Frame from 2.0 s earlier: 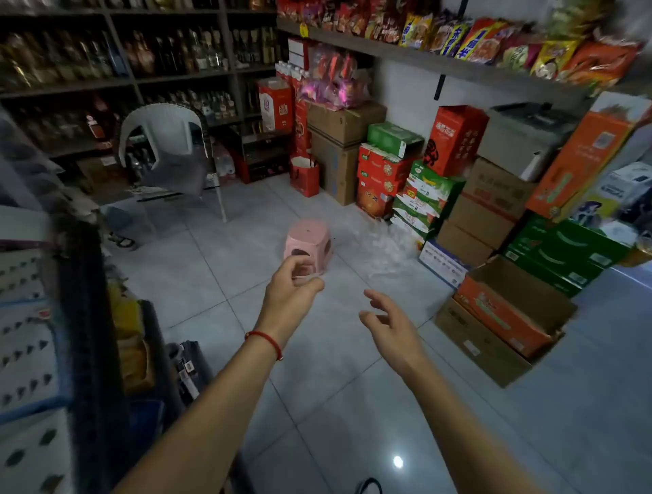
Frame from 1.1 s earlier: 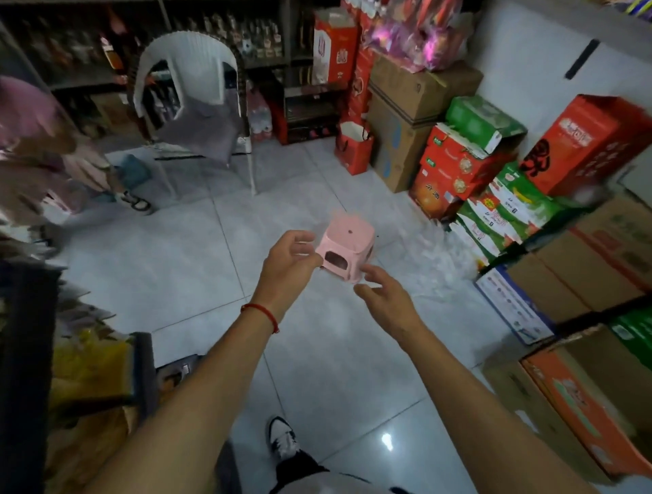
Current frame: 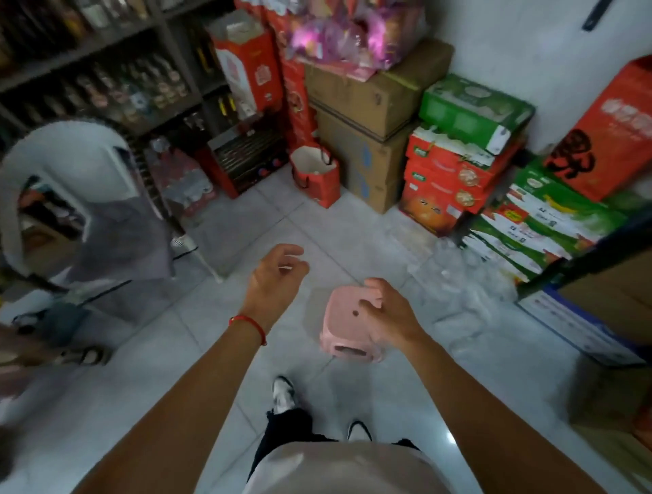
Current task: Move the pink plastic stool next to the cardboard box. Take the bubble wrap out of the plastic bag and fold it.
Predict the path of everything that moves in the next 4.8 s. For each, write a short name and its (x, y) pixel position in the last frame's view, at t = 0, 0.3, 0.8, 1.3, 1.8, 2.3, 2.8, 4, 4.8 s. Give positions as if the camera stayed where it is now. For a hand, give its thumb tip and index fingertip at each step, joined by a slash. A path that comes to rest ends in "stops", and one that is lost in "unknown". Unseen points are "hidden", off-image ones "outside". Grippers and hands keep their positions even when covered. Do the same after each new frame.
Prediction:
clear plastic bag: hidden hidden hidden hidden hidden hidden hidden (475, 254) (469, 239)
left hand: (303, 263)/(304, 253) (337, 208)/(344, 199) (391, 164)/(399, 163) (486, 167)/(493, 163) (491, 165)/(496, 164) (472, 230)/(471, 231) (461, 270)/(467, 271) (478, 245)/(486, 239) (465, 214)/(464, 219)
right hand: (363, 304)/(366, 284) (377, 261)/(384, 252) (422, 235)/(430, 231) (494, 234)/(495, 232) (510, 219)/(513, 220) (476, 267)/(476, 269) (476, 332)/(479, 333) (480, 247)/(497, 247) (503, 247)/(501, 248)

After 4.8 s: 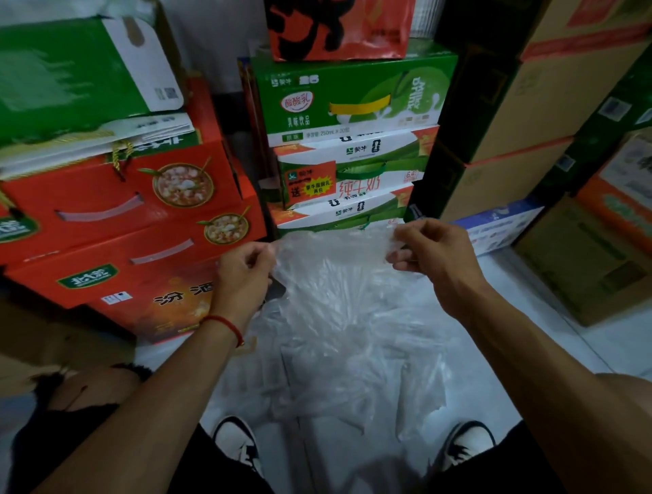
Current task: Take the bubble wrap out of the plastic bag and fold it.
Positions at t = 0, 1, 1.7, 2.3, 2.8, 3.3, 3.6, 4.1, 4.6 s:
clear plastic bag: (331, 280) (343, 274) (345, 321) (356, 332) (360, 295) (349, 283) (358, 305) (328, 287) (317, 283)
left hand: (268, 247)/(277, 256) (280, 231)/(286, 260) (338, 263)/(330, 267) (350, 282)/(341, 280) (331, 269)/(330, 257) (303, 240)/(308, 242) (338, 263)/(332, 240) (293, 228)/(295, 241) (254, 217)/(265, 222)
right hand: (399, 231)/(397, 237) (440, 222)/(436, 223) (345, 274)/(345, 262) (348, 259)/(349, 260) (394, 220)/(391, 226) (401, 218)/(398, 227) (371, 237)/(371, 241) (364, 286)/(367, 281) (393, 283)/(398, 274)

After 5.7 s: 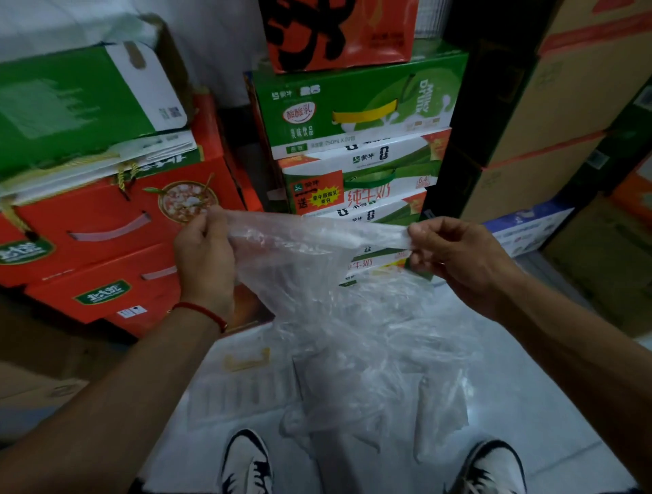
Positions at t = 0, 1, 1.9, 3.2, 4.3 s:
clear plastic bag: (301, 260) (285, 266) (293, 280) (299, 298) (235, 301)
left hand: (213, 204)/(234, 226) (185, 216)/(200, 235) (249, 265)/(252, 282) (209, 244)/(218, 247) (134, 237)/(146, 247)
right hand: (413, 231)/(411, 239) (412, 200)/(415, 212) (289, 259)/(298, 209) (318, 299)/(319, 256) (357, 264)/(360, 259)

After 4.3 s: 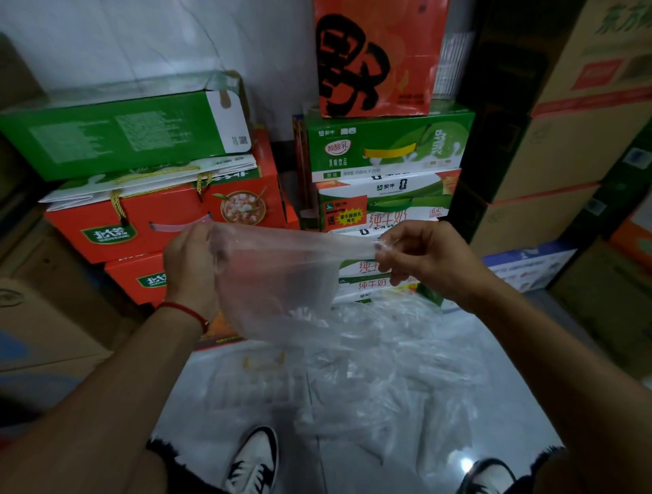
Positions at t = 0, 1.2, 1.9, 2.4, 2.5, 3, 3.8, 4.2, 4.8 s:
clear plastic bag: (283, 277) (286, 269) (361, 330) (347, 329) (348, 329) (359, 346) (355, 324) (361, 303) (328, 287)
left hand: (214, 223)/(223, 230) (208, 221)/(223, 233) (347, 263)/(349, 253) (343, 279)/(345, 268) (341, 275)/(342, 262) (337, 263)/(340, 265) (345, 311)/(348, 311) (310, 311)/(306, 313) (303, 253)/(306, 251)
right hand: (379, 256)/(382, 253) (394, 236)/(397, 235) (365, 264)/(368, 249) (368, 245)/(368, 240) (362, 250)/(361, 250) (351, 271)/(359, 279) (393, 225)/(390, 234) (438, 221)/(436, 230) (357, 254)/(360, 226)

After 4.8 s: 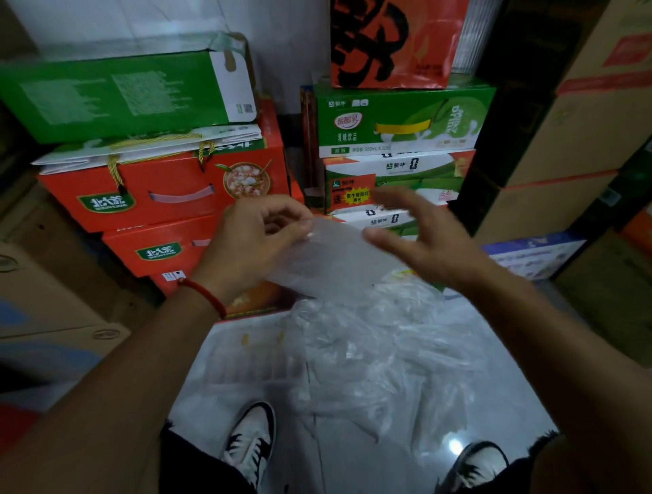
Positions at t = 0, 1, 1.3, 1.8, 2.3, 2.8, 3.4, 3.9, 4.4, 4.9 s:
clear plastic bag: (334, 263) (306, 247) (306, 247) (341, 304) (359, 277) (342, 254) (349, 278) (343, 259) (340, 239) (338, 237)
left hand: (310, 227)/(313, 224) (232, 169)/(238, 184) (230, 173)/(235, 186) (336, 225)/(332, 226) (283, 219)/(291, 217) (290, 233)/(298, 236) (296, 261)/(286, 220) (286, 256)/(283, 206) (282, 233)/(286, 194) (281, 227)/(286, 206)
right hand: (367, 229)/(370, 201) (418, 221)/(422, 244) (430, 221)/(431, 239) (331, 246)/(342, 254) (397, 208)/(390, 220) (396, 217)/(376, 233) (387, 220)/(393, 199) (393, 226)/(390, 207) (394, 218)/(389, 204) (390, 223)/(388, 204)

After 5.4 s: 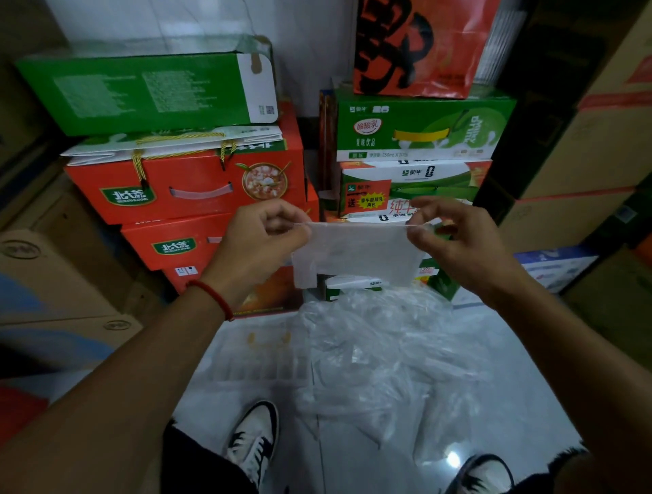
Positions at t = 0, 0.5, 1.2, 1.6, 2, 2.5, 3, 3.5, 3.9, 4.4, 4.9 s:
clear plastic bag: (357, 253) (360, 278) (359, 293) (349, 246) (344, 256) (348, 256) (361, 249) (363, 300) (370, 274) (370, 277) (370, 282)
left hand: (306, 231)/(309, 226) (308, 224)/(317, 221) (341, 257)/(336, 271) (312, 230)/(318, 243) (304, 220)/(297, 216) (306, 220)/(317, 214) (317, 232)/(323, 223) (342, 266)/(347, 265) (339, 279)/(345, 254) (338, 245)/(335, 241) (360, 272)/(364, 256)
right hand: (408, 228)/(413, 232) (407, 232)/(405, 232) (391, 232)/(385, 254) (397, 232)/(387, 240) (388, 234)/(400, 206) (399, 234)/(396, 220) (400, 228)/(405, 226) (360, 273)/(357, 257) (360, 264)/(367, 263) (374, 234)/(374, 236) (367, 231)/(368, 235)

